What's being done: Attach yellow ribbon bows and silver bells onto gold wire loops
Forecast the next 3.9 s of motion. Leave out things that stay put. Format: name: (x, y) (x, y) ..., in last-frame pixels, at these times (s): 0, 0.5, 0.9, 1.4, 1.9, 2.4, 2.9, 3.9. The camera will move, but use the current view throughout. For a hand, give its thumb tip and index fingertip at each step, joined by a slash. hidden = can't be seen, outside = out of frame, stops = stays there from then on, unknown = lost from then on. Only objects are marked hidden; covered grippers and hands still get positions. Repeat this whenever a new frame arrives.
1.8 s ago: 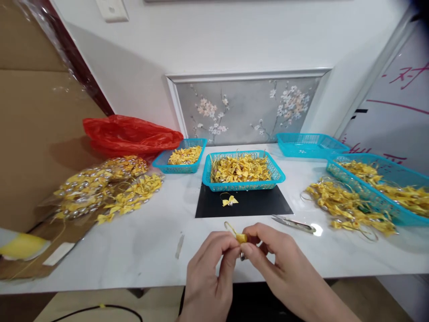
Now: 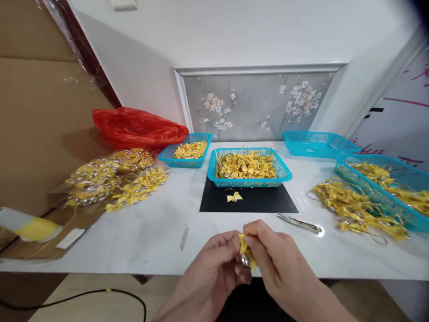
yellow bow with silver bell and gold loop: (245, 251) (245, 254) (243, 241) (237, 238) (231, 234) (234, 233) (233, 237) (246, 249)
left hand: (246, 235)/(247, 253) (234, 228)/(239, 233) (244, 232)/(236, 238) (237, 229)/(230, 243) (231, 227)/(226, 237) (234, 227)/(229, 238) (231, 226)/(225, 240) (239, 239)/(241, 252)
right hand: (247, 237)/(244, 250) (246, 241)/(247, 257) (256, 227)/(256, 236) (241, 244)/(238, 257) (237, 244)/(233, 259) (239, 236)/(239, 245) (242, 251)/(240, 244) (254, 235)/(257, 265)

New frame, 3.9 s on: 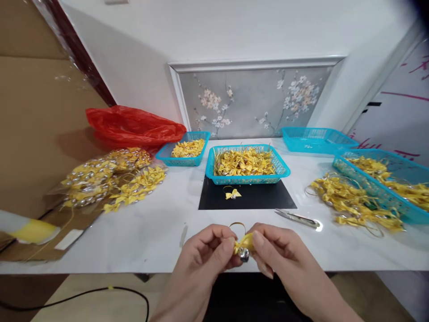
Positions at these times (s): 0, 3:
left hand: (236, 237)/(238, 249) (221, 226)/(235, 229)

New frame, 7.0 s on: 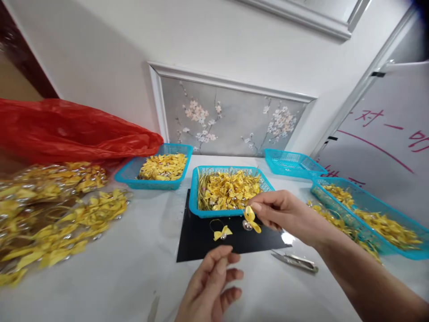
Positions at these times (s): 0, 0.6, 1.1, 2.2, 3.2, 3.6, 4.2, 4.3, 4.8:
yellow bow with silver bell and gold loop: (251, 220) outside (278, 310) (297, 244) hidden hidden hidden hidden hidden
yellow bow with silver bell and gold loop: hidden hidden hidden hidden hidden (271, 294) (251, 310) (245, 303) (244, 299)
left hand: (227, 258)/(229, 252) outside (281, 306)/(276, 319) (264, 309)/(245, 290) (235, 295)/(233, 294) (250, 318)/(240, 279) (251, 311)/(260, 313) (243, 307)/(246, 306) (238, 302)/(242, 320)
right hand: (251, 206)/(264, 227) (270, 288)/(253, 288) (292, 316)/outside (314, 248)/(306, 256) (255, 188)/(255, 191) (262, 260)/(251, 274) (250, 284)/(242, 268) (259, 291)/(257, 285) outside

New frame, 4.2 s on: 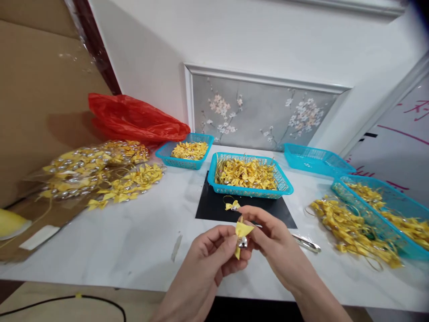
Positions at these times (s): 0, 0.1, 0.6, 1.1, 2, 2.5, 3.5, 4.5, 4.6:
yellow bow with silver bell and gold loop: (242, 237) (238, 233) (238, 231) (239, 243) (245, 247) (243, 254) (238, 254) (247, 255) (246, 254)
left hand: (241, 234)/(247, 238) (236, 232)/(238, 233) (233, 231)/(235, 240) (241, 239)/(242, 241) (241, 236)/(239, 259) (240, 238)/(238, 262) (235, 235)/(233, 256) (248, 248)/(244, 261) (247, 247)/(246, 259)
right hand: (244, 223)/(241, 216) (250, 227)/(250, 228) (239, 250)/(238, 254) (247, 248)/(247, 267) (254, 255)/(248, 274) (255, 243)/(258, 263) (245, 258)/(243, 276) (251, 247)/(255, 263) (251, 249)/(252, 263)

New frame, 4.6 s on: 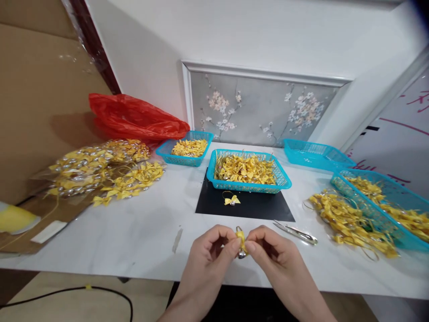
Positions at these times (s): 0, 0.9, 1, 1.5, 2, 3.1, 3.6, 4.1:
yellow bow with silver bell and gold loop: (241, 244) (242, 245) (242, 245) (246, 251) (243, 251) (121, 223) (212, 254) hidden
left hand: (242, 238)/(241, 249) (237, 245)/(246, 259) (237, 248)/(248, 259) (247, 247)/(246, 255) (236, 233)/(236, 235) (108, 223)/(102, 214) (181, 295)/(204, 283) unknown

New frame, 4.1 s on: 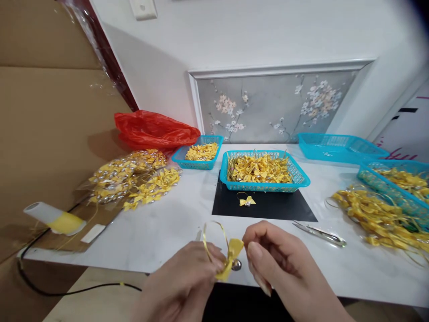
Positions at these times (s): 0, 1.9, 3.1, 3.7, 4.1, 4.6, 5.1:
yellow bow with silver bell and gold loop: hidden hidden hidden (280, 248) (281, 250) (291, 251) (290, 251)
right hand: (247, 239)/(246, 258) (263, 245)/(260, 254) (277, 157)/(276, 158) (282, 216)/(276, 215) (312, 240)/(302, 222) (303, 246)/(295, 257) (298, 245)/(297, 256)

